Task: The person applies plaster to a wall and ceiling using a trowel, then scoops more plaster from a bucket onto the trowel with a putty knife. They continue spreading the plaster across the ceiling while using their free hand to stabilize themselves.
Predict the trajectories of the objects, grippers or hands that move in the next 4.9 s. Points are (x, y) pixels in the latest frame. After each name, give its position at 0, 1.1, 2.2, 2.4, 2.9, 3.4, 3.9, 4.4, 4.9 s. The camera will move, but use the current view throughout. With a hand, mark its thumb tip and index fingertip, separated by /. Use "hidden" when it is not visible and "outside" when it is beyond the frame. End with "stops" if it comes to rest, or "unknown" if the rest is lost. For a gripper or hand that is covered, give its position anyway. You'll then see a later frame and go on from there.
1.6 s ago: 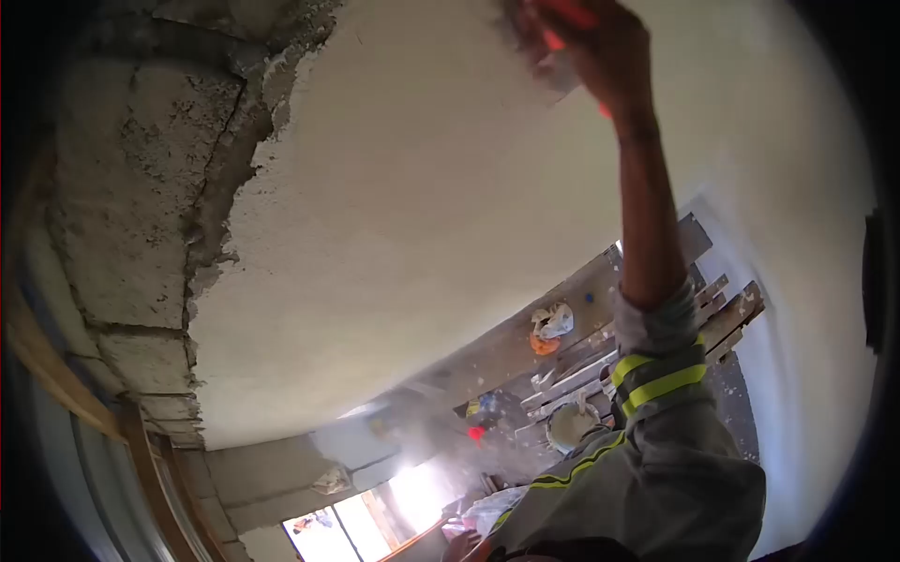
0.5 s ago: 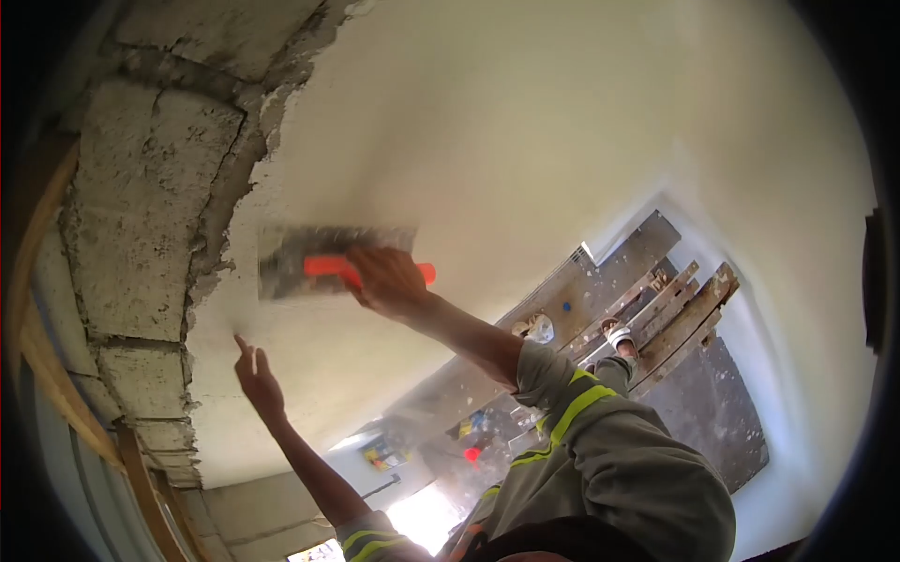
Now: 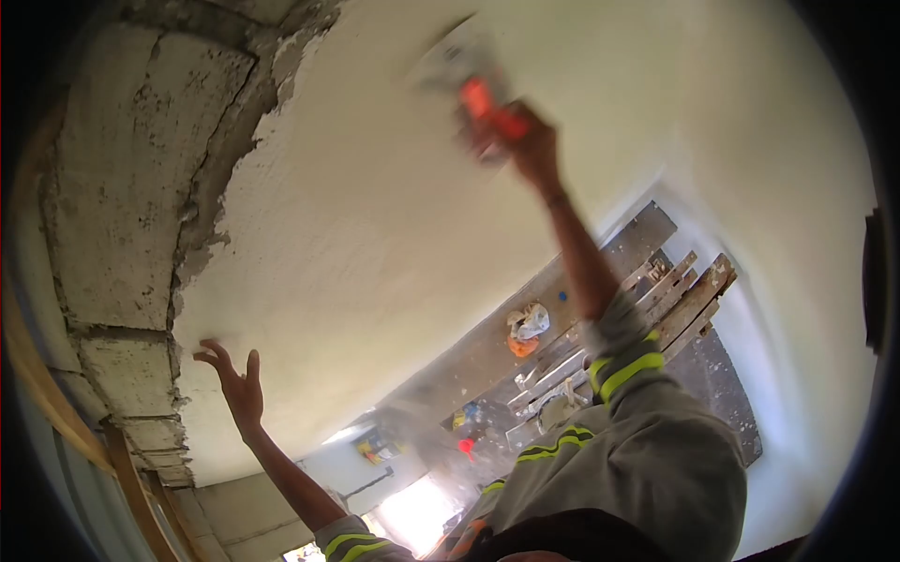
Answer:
flat steel plastering trowel with red handle: (468, 87) (722, 376) (596, 93) (515, 61) (571, 255) (521, 169) (534, 296) (774, 368) (577, 135)
left hand: (250, 349)/(204, 335) (247, 353)/(207, 342) (242, 332)/(204, 325) (245, 323)/(203, 320) (250, 329)/(208, 325) (251, 330)/(209, 325) (246, 339)/(207, 331) (253, 330)/(206, 327) (258, 334)/(212, 326)
right hand: (485, 121)/(495, 123) (717, 376)/(713, 373) (599, 106)/(601, 112) (527, 85)/(531, 93) (581, 246)/(581, 248) (512, 191)/(514, 190) (529, 311)/(528, 303) (764, 373)/(769, 365) (570, 145)/(577, 143)

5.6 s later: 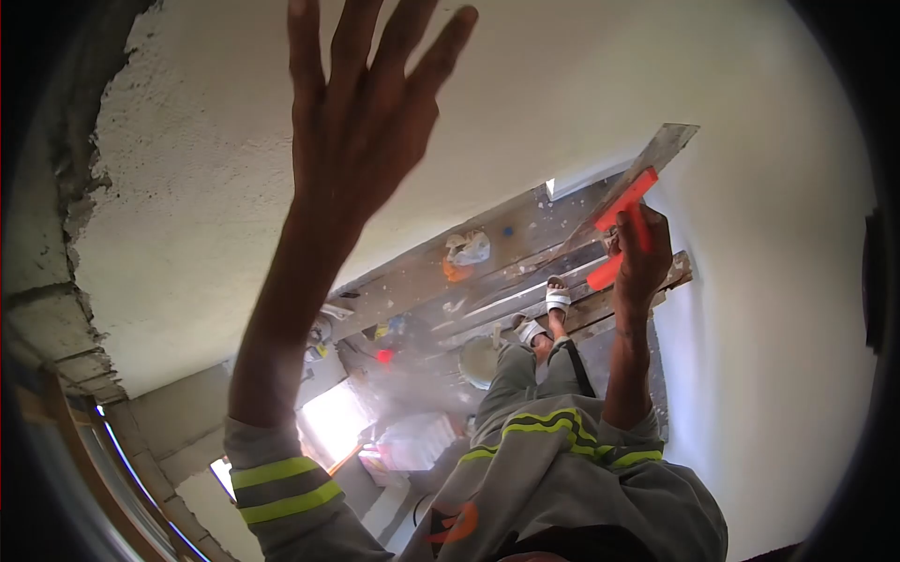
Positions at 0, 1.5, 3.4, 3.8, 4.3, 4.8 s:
flat steel plastering trowel with red handle: (627, 194) (426, 32) (242, 224) (537, 284) (645, 332) (423, 373)
left hand: (417, 73)/(465, 24) (344, 447)/(348, 449) (400, 436)/(393, 434) (424, 451)/(423, 454) (449, 424)/(443, 419) (434, 385)/(446, 383)
right hand: (622, 216)/(629, 210) (418, 38)/(447, 37) (264, 234)/(269, 222) (531, 296)/(543, 286) (643, 341)/(650, 342) (445, 390)/(442, 379)

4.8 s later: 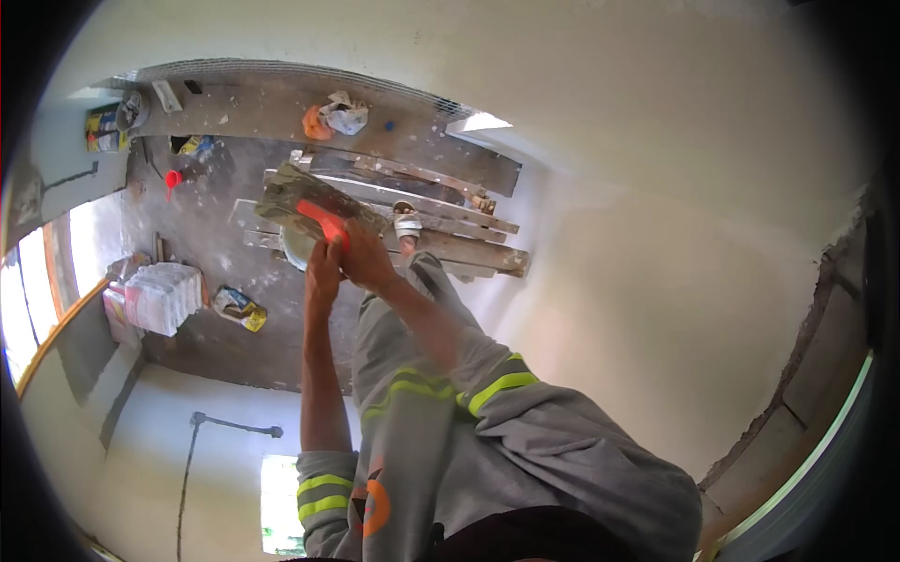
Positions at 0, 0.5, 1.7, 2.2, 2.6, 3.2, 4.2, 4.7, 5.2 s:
flat steel plastering trowel with red handle: (321, 214) (463, 204) (601, 115) (312, 291) (333, 318) (337, 306) (329, 307) (313, 279) (306, 265)
pointed scooping trowel with wooden handle: (337, 219) (337, 219) (337, 219) (337, 219) (330, 225) (320, 212) (333, 233) (334, 230) (339, 251)
left hand: (334, 237)/(340, 240) (450, 237)/(445, 229) (462, 254)/(463, 250) (341, 300)/(327, 300) (335, 325)/(343, 327) (336, 315)/(339, 309) (342, 300)/(337, 302) (317, 283)/(318, 274) (315, 276)/(311, 262)
right hand: (339, 250)/(343, 233) (469, 211)/(466, 203) (602, 133)/(600, 115) (337, 289)/(336, 288) (334, 223)/(334, 213) (322, 219)/(323, 214) (341, 228)/(346, 221) (344, 229)/(342, 223) (359, 271)/(345, 262)

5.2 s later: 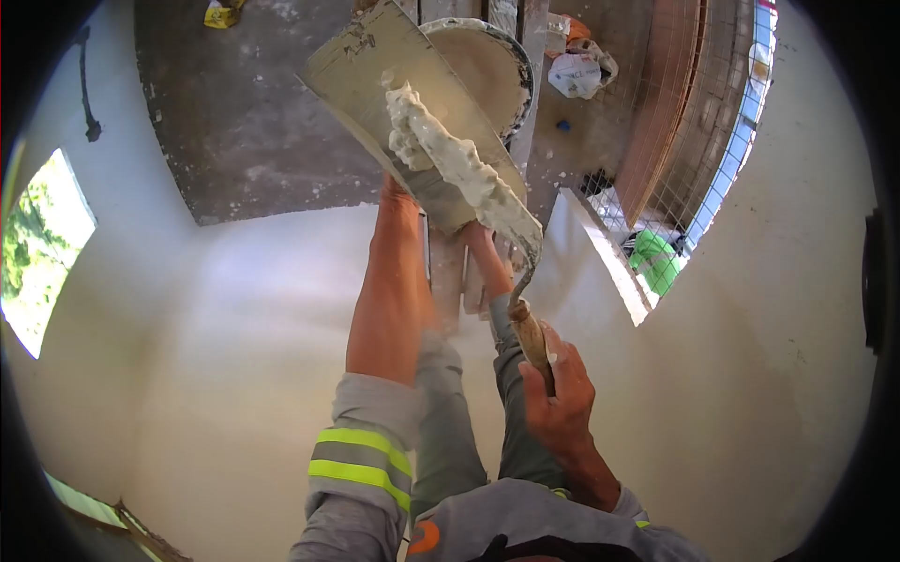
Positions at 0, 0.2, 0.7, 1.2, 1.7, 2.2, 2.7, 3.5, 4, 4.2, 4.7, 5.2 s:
flat steel plastering trowel with red handle: (411, 115) (403, 112) (345, 132) (326, 192) (321, 185) (325, 163) (426, 119) (406, 111) (356, 155) (385, 200) (717, 310) (712, 170)
pointed scooping trowel with wooden handle: (503, 225) (523, 226) (536, 120) (460, 122) (449, 134) (478, 144) (546, 192) (587, 219) (478, 113) (472, 129) (459, 135) (450, 140)
left hand: (389, 148)/(421, 125) (393, 143)/(415, 130) (323, 146)/(350, 126) (325, 181)/(345, 174) (316, 179)/(334, 170) (315, 166)/(336, 153) (410, 144)/(427, 133) (392, 135)/(411, 120) (331, 191)/(356, 168) (361, 200)/(396, 171) (706, 305)/(701, 302) (678, 116)/(678, 169)
right hand: (529, 365)/(546, 326) (548, 380)/(564, 339) (579, 200)/(584, 186) (487, 161)/(502, 163) (488, 174)/(500, 180) (541, 224)/(540, 210) (576, 339)/(591, 300) (625, 389)/(629, 352) (507, 178)/(514, 180) (525, 205)/(520, 189) (745, 357)/(752, 328) (555, 132)/(541, 127)

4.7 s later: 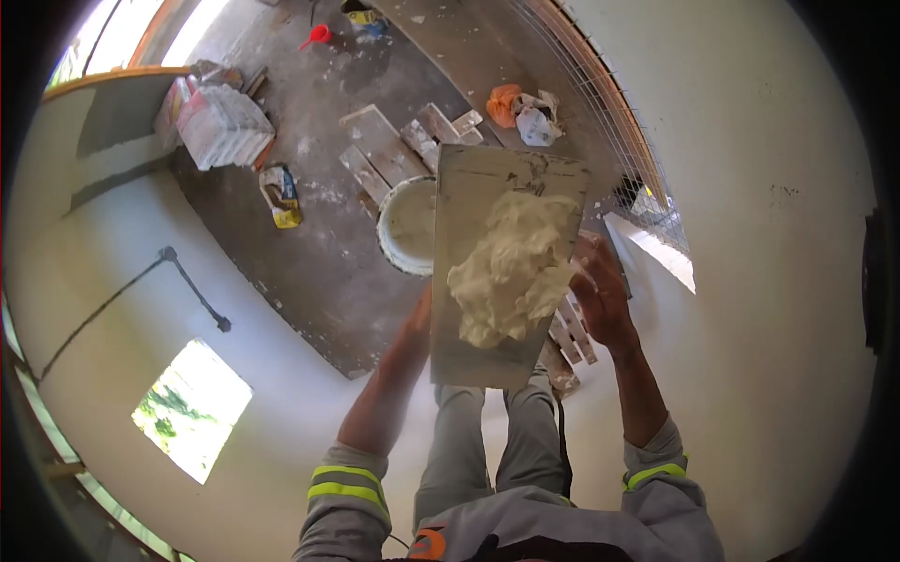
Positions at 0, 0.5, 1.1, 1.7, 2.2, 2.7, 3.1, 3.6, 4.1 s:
flat steel plastering trowel with red handle: (503, 267) (361, 257) (331, 290) (390, 264) (610, 247) (658, 286) (651, 284) (631, 239) (614, 190)
pointed scooping trowel with wooden handle: (524, 298) (579, 361) stops
round plaster bucket: (415, 225) (415, 225) (425, 223) (491, 217) (600, 332) (548, 371) stops
left hand: (442, 280)/(472, 274) (374, 233)/(381, 252) (341, 274)/(349, 284) (399, 250)/(396, 259) (616, 233)/(611, 243) (657, 292)/(652, 295) (653, 291)/(650, 294) (627, 207)/(627, 212) (593, 104)/(595, 111)
right hand: (572, 274)/(562, 249) (486, 209)/(484, 209) (446, 192)/(452, 188) (530, 253)/(526, 254) (570, 350)/(571, 343) (514, 374)/(512, 364) (643, 357)/(645, 343) (619, 254)/(632, 240) (602, 196)/(620, 190)

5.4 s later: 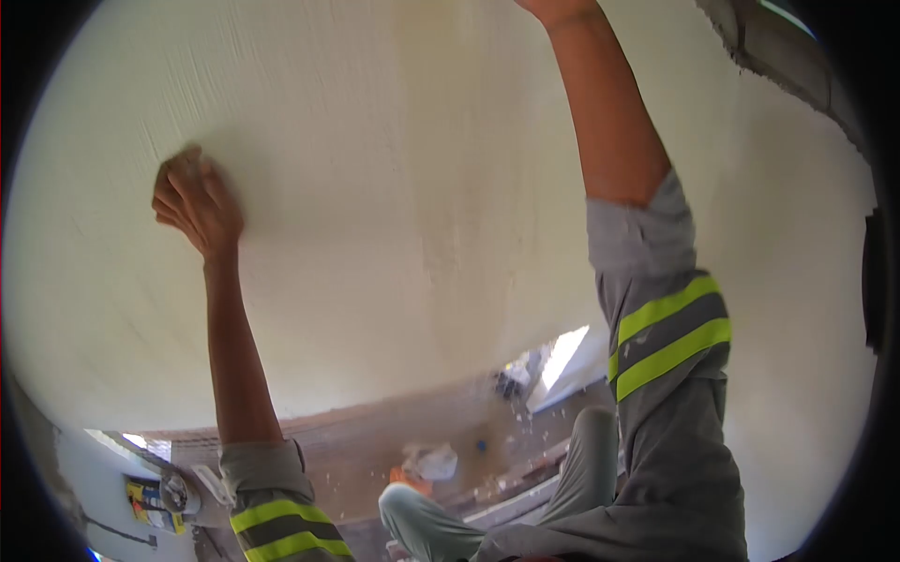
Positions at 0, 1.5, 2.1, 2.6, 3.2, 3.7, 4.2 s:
flat steel plastering trowel with red handle: hidden hidden (531, 325) (508, 8) (542, 335) (488, 269) (490, 334)
left hand: (203, 161)/(189, 146) (252, 127)/(226, 115) (254, 132)/(217, 120) (263, 125)/(226, 113) (265, 130)/(227, 116) (238, 135)/(192, 121) (260, 128)/(214, 117)

